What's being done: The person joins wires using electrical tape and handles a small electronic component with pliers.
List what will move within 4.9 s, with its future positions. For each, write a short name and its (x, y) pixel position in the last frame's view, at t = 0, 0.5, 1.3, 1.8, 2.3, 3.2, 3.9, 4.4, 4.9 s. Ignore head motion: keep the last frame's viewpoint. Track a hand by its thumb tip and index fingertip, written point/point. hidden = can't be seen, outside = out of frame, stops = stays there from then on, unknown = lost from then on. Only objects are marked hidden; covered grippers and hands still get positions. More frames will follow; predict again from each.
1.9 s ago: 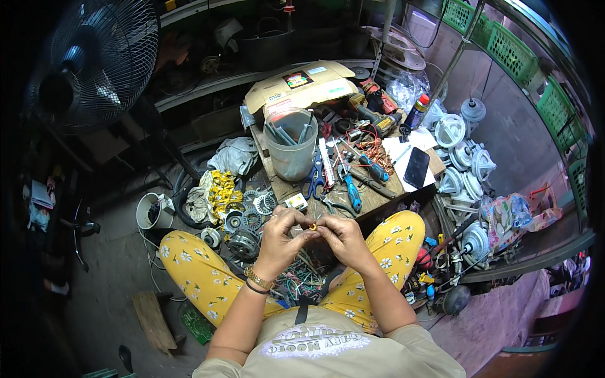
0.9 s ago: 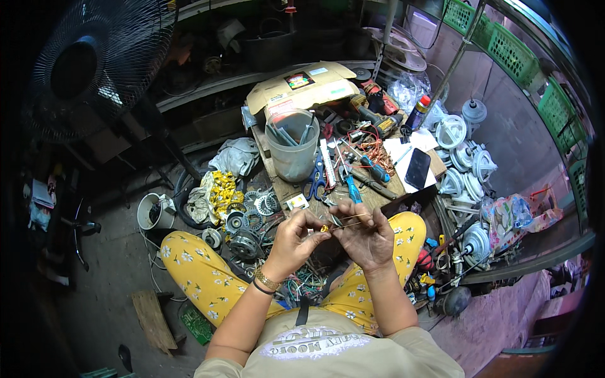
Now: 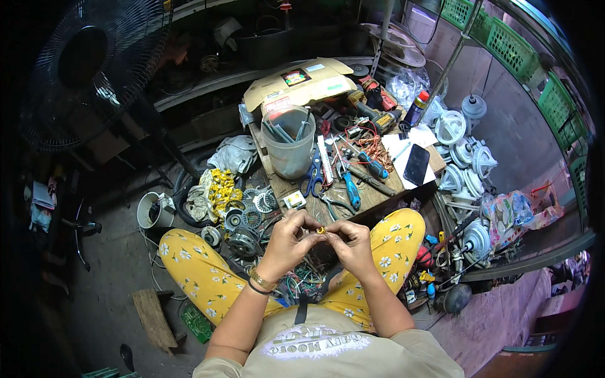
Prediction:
small yellow ring coil with copper wire: (320, 231) (314, 227) (319, 230) (312, 220) (263, 198) (290, 208) (303, 216) (310, 218) (270, 200)
green-handled pliers: (331, 203) (331, 203) (331, 203) (331, 203) (331, 203) (316, 220) (317, 226) (322, 227) (325, 199)
left hand: (320, 237)/(314, 229) (312, 232)/(309, 225) (316, 238)/(311, 227) (312, 228)/(308, 222) (260, 198)/(269, 198) (289, 212)/(292, 202) (302, 216)/(308, 212) (304, 213)/(310, 215) (264, 197)/(271, 194)
right hand: (327, 235)/(325, 231) (323, 231)/(326, 226) (327, 237)/(328, 240) (338, 240)/(339, 248) (330, 233)/(319, 240) (326, 232)/(320, 221) (316, 231)/(322, 221) (318, 233)/(321, 234) (326, 208)/(330, 193)

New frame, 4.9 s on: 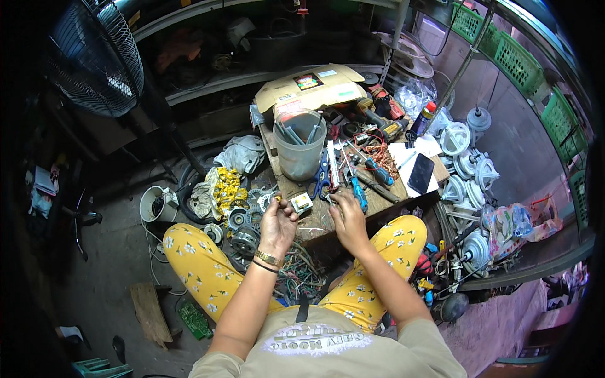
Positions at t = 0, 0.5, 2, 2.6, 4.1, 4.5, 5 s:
small yellow ring coil with copper wire: (278, 199) (280, 197) (314, 211) (313, 217) (320, 223) stops
left hand: (272, 196)/(280, 194) (273, 196)/(280, 193) (310, 219)/(309, 214) (307, 221)/(308, 217) (315, 223)/(321, 228) (321, 224)/(318, 224) (318, 223)/(318, 224)
right hand: (333, 211)/(337, 196) (309, 227)/(307, 211) (322, 212)/(320, 207) (319, 227)/(318, 213) (333, 225)/(333, 219) (330, 225)/(331, 220) (325, 229)/(324, 224)

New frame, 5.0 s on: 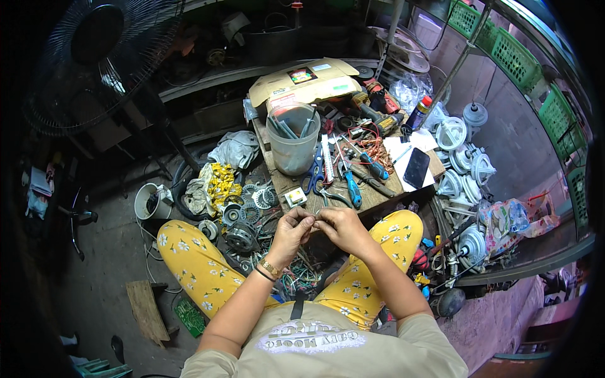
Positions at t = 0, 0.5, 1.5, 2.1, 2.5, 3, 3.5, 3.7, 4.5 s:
small yellow ring coil with copper wire: (314, 222) (313, 219) (288, 200) (299, 219) (313, 220) (312, 224) (313, 228) stops
left hand: (312, 218)/(312, 219) (305, 212)/(308, 214) (280, 210)/(273, 203) (299, 219)/(292, 196) (304, 227)/(306, 213) (312, 231)/(308, 218) (310, 232)/(309, 223) stops
right hand: (319, 224)/(318, 219) (319, 222)/(318, 216) (305, 119)/(304, 114) (305, 226)/(306, 212) (316, 224)/(313, 217) (315, 228)/(313, 222) (314, 231)/(314, 221) (312, 234)/(315, 224) (314, 235)/(320, 227)

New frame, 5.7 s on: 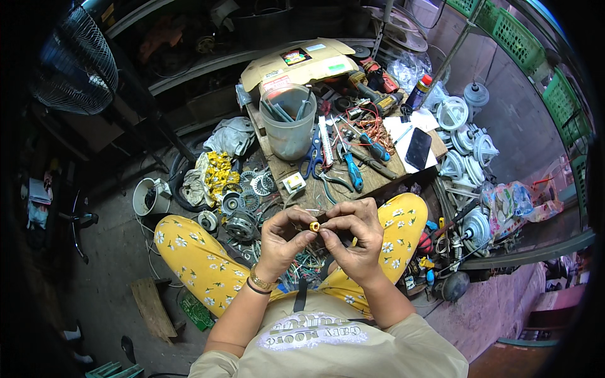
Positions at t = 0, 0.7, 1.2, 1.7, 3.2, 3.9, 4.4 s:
small yellow ring coil with copper wire: (315, 227) (331, 226) (317, 229) (319, 233) (313, 236) (290, 193) (275, 147)
left hand: (314, 236)/(311, 222) (331, 235)/(323, 223) (320, 236)/(313, 226) (317, 239)/(309, 231) (307, 242)/(301, 232) (297, 203)/(283, 191) (271, 148)/(277, 145)
right hand: (324, 232)/(328, 225) (332, 226)/(330, 223) (326, 231)/(325, 225) (327, 236)/(333, 230) (323, 239)/(325, 231) (303, 195)/(306, 190) (289, 143)/(289, 144)

